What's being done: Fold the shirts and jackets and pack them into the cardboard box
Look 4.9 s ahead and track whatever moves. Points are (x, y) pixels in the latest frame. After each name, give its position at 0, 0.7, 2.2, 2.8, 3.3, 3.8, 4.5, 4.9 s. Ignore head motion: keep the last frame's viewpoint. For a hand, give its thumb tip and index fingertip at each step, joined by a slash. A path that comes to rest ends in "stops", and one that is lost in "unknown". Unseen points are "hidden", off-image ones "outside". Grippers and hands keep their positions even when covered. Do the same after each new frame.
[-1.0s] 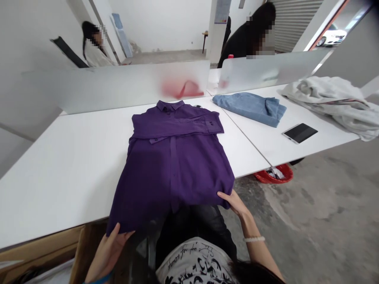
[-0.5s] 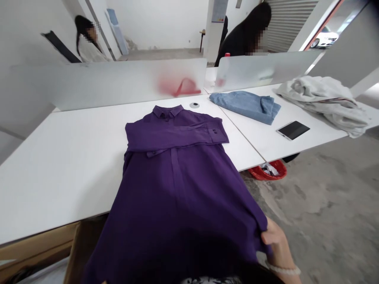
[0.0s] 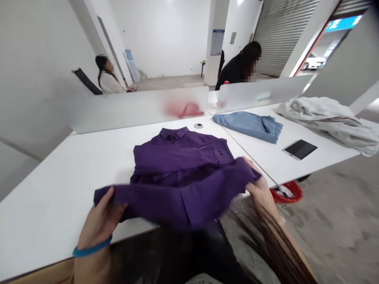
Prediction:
purple shirt: (179, 180) (180, 155) (186, 163) stops
left hand: (117, 170)/(125, 168) (155, 162)/(151, 155) (169, 192)/(170, 177) (181, 183)/(179, 171) (159, 168)/(154, 157) (158, 160)/(157, 152) (178, 152)/(180, 145) (156, 150)/(152, 145)
right hand: (242, 167)/(236, 156) (208, 146)/(210, 140) (221, 180)/(218, 169) (188, 176)/(184, 165) (200, 161)/(198, 151) (207, 153)/(208, 145) (191, 149)/(189, 142) (222, 144)/(223, 138)

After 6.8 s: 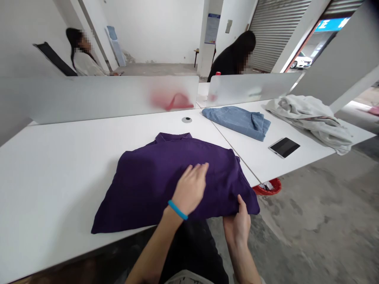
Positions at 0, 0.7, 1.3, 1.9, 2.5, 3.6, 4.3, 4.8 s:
purple shirt: (175, 180) (149, 177) (139, 179) (153, 181) (165, 179) (153, 209) (148, 240) hidden
left hand: (204, 181)/(208, 167) (88, 198)/(107, 186) (102, 204)/(96, 189) (165, 136)/(163, 136) (181, 156)/(184, 149) (146, 160)/(140, 162) (143, 187)/(154, 168) outside
right hand: (239, 194)/(238, 189) (183, 167)/(195, 155) (148, 206)/(141, 195) (180, 204)/(175, 194) (186, 215)/(179, 201) (191, 230)/(187, 233) (200, 233)/(199, 214) (119, 250)/(125, 216)

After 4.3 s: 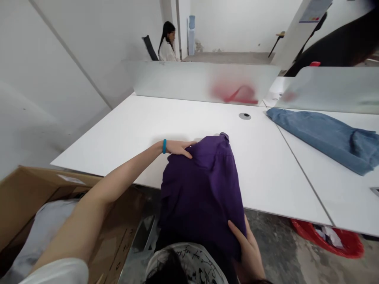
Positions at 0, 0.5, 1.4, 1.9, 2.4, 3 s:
purple shirt: (203, 196) (71, 206) (8, 268) (15, 266) hidden hidden
left hand: (192, 159)/(203, 148) (103, 158)/(114, 138) (90, 218)/(79, 216) (88, 221)/(79, 216) (105, 142)/(72, 123) (240, 159)/(249, 151)
right hand: (230, 222)/(231, 207) (173, 192)/(178, 173) (88, 219)/(87, 218) (85, 223)/(67, 227) unknown

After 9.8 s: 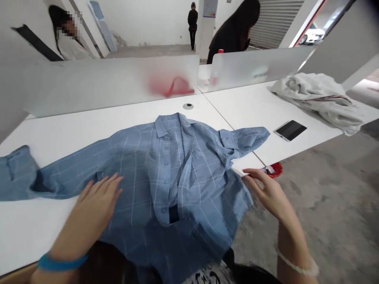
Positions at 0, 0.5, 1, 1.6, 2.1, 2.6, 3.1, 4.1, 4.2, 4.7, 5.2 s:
blue checked shirt: (173, 185) (172, 176) (173, 166) (170, 162) (164, 161) (165, 164) (161, 167) (159, 167) (161, 165) stops
left hand: (127, 185)/(134, 173) (163, 150)/(160, 140) (160, 129)/(157, 122) (155, 124)/(159, 122) (157, 114)/(159, 109) (152, 92)/(150, 94) (145, 89)/(147, 91) (156, 109)/(152, 112) (155, 109)/(152, 110) (142, 109)/(144, 112) (142, 110)/(144, 112)
right hand: (245, 178)/(241, 173) (185, 144)/(184, 137) (174, 123)/(175, 118) (177, 117)/(176, 116) (175, 116)/(170, 115) (175, 111)/(170, 110) (161, 126)/(157, 119) (160, 135)/(156, 130) (164, 138)/(158, 135) (153, 151)/(157, 150) (169, 152)/(167, 152)

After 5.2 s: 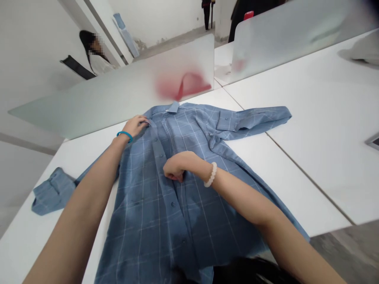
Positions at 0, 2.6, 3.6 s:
blue checked shirt: (178, 181) (168, 205) (179, 191)
left hand: (147, 124)/(151, 124) (186, 213)/(188, 208) outside
right hand: (176, 180)/(174, 181) (179, 202)/(173, 199) (175, 117)/(172, 115)

